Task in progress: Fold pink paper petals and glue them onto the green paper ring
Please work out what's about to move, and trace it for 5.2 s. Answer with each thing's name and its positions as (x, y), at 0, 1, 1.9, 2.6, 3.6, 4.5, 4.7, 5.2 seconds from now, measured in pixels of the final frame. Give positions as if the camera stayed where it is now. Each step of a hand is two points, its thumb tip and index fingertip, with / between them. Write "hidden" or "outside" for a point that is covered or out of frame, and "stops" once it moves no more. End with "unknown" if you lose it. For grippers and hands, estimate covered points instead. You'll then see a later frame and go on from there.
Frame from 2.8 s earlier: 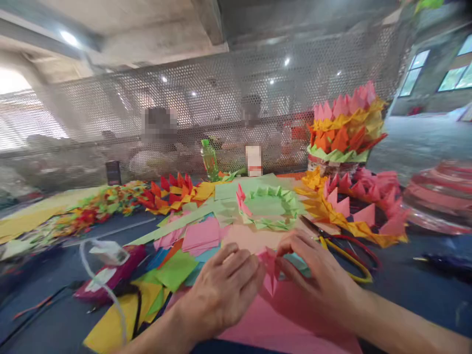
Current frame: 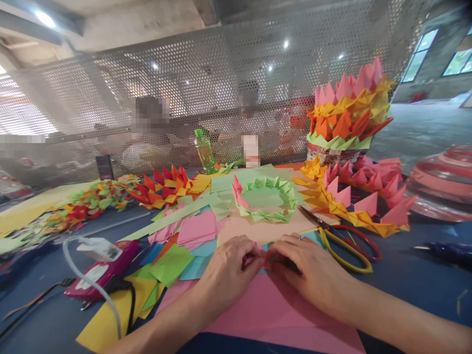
folded pink paper petal: (264, 260) (263, 259) (268, 263) (267, 261) (261, 259) (261, 256) (268, 258) (271, 268)
left hand: (258, 258)/(259, 266) (249, 254)/(257, 257) (244, 267)/(272, 257) (260, 273)/(277, 274) (252, 244)/(259, 231) (254, 254)/(252, 254) (257, 269)/(267, 271) (257, 268)/(267, 272)
right hand: (276, 265)/(272, 266) (276, 273)/(275, 280) (278, 275)/(278, 280) (285, 285)/(294, 291) (276, 268)/(281, 269) (271, 264)/(273, 257) (273, 254)/(276, 251) (275, 255)/(271, 256)

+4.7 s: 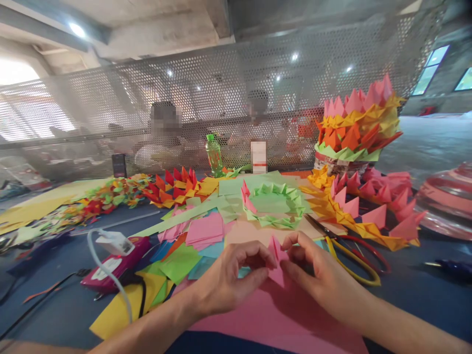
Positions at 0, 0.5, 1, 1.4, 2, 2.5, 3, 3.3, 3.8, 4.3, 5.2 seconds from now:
folded pink paper petal: (277, 262) (279, 272) (277, 270) (275, 267) (279, 267) stops
left hand: (265, 271)/(276, 275) (265, 271)/(275, 276) (269, 277)/(272, 284) (271, 279)/(281, 279) (273, 271)/(281, 278) (275, 269)/(282, 275) (272, 267)/(274, 278) (272, 267)/(274, 279) (270, 265)/(272, 277) stops
right hand: (281, 259)/(284, 256) (283, 260)/(279, 261) (286, 272)/(279, 269) (284, 277)/(282, 283) (285, 276)/(288, 280) (289, 271)/(291, 280) (298, 270)/(294, 275) (292, 265)/(295, 273) (291, 272)/(292, 273) (289, 268)/(293, 273) (289, 273)/(293, 273)

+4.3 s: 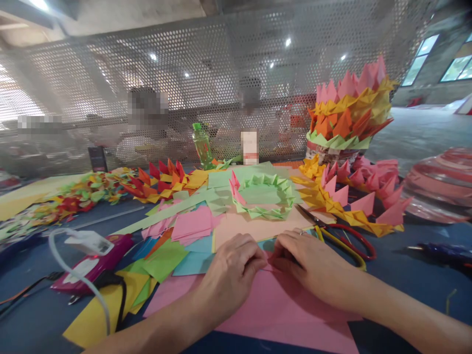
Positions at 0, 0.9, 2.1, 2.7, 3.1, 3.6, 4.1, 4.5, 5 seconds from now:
folded pink paper petal: (268, 260) (269, 259) (255, 256) (262, 253) (255, 259) (262, 256) (261, 259) (260, 259) (254, 261)
left hand: (261, 256)/(261, 268) (260, 257)/(260, 268) (248, 262)/(268, 249) (265, 242)/(263, 254) (265, 248)/(256, 255) (253, 268)/(263, 251) (243, 274)/(262, 290) (244, 267)/(261, 277) (246, 254)/(261, 254)
right hand: (277, 259)/(282, 264) (278, 264)/(281, 264) (268, 253)/(273, 257) (265, 244)/(273, 249) (274, 256)/(257, 257) (281, 264)/(266, 275) (267, 268)/(265, 272) (269, 264)/(264, 268) (274, 268)/(266, 272)

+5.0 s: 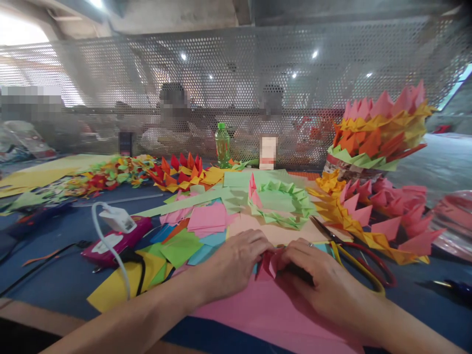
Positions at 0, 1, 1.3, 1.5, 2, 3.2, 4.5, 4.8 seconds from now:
left hand: (261, 255)/(275, 258) (268, 273)/(270, 280) (269, 277)/(272, 282) (270, 274)/(272, 280) (273, 270)/(271, 278) (269, 269)/(268, 275) (258, 262)/(264, 259) (260, 260)/(265, 261)
right hand: (288, 275)/(281, 277) (303, 278)/(286, 285) (291, 284)/(291, 286) (288, 279)/(287, 285) (289, 278)/(287, 283) (281, 269)/(291, 274) (295, 259)/(281, 260) (299, 265)/(271, 270)

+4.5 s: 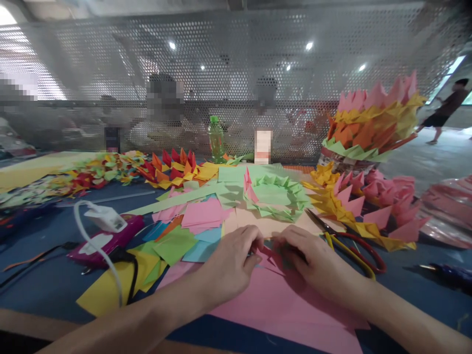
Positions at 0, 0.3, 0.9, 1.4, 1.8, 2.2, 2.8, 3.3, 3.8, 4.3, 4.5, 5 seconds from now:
folded pink paper petal: (268, 259) (268, 258) (268, 257) (268, 260) (275, 248) (267, 247) (272, 256) stops
left hand: (254, 256)/(260, 253) (256, 254)/(261, 255) (257, 255)/(261, 254) (259, 236)/(259, 226) (271, 237)/(263, 229) (279, 259)/(267, 252) (257, 265)/(272, 276) (253, 273)/(271, 288) (252, 273)/(269, 287) (255, 272)/(271, 283) (255, 276)/(274, 284) (254, 275)/(268, 288)
right hand: (291, 251)/(277, 253) (294, 257)/(267, 263) (273, 254)/(277, 258) (279, 257)/(282, 267) (287, 245)/(279, 252) (280, 260)/(269, 255) (281, 269)/(274, 276) (278, 258)/(278, 263) (277, 256)/(281, 263) (277, 258)/(280, 263) (276, 257)/(280, 262) (282, 254)/(282, 255)

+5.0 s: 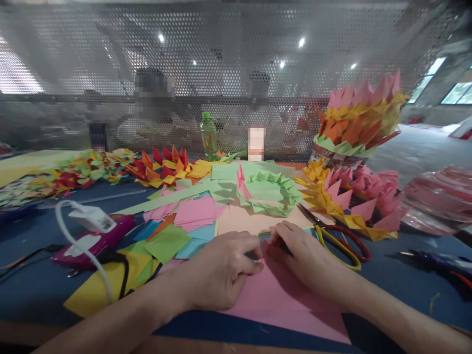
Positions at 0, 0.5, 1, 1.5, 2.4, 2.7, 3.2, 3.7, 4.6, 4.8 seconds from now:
folded pink paper petal: (265, 251) (267, 250) (273, 249) (277, 246) (276, 252) (280, 254) (276, 266) (276, 270) (276, 219) (277, 223)
left hand: (247, 269)/(261, 281) (243, 271)/(256, 286) (250, 267)/(266, 276) (274, 260)/(271, 260) (266, 266)/(270, 262) (267, 267)/(273, 261) (267, 278)/(278, 264) (276, 282)/(280, 264) (280, 214)/(277, 217) (281, 210)/(279, 225)
right hand: (275, 248)/(275, 249) (281, 242)/(275, 245) (285, 228)/(275, 231) (294, 234)/(277, 231) (294, 253)/(273, 251) (293, 248)/(278, 239) (282, 232)/(277, 227) (293, 224)/(281, 226) (279, 241)/(292, 250) (275, 244)/(294, 255)

